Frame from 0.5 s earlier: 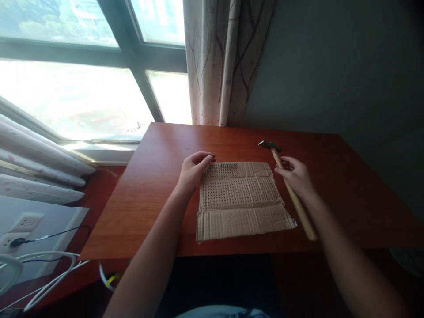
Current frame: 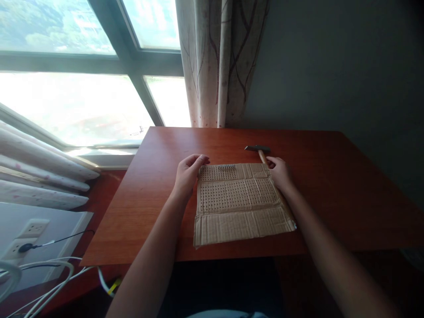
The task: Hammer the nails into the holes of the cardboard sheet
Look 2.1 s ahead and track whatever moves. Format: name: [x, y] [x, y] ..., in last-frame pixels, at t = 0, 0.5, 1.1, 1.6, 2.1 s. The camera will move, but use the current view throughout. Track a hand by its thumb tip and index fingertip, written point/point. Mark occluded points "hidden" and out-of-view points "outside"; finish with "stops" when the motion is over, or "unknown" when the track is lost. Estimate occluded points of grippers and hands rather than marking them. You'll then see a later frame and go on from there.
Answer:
left hand: [207, 156]/[209, 161] [206, 156]/[208, 162] [191, 168]/[198, 170] [208, 182]/[206, 175] [207, 180]/[208, 177]
right hand: [264, 166]/[262, 161] [263, 166]/[260, 160] [276, 174]/[268, 174] [268, 177]/[263, 177] [266, 174]/[262, 175]

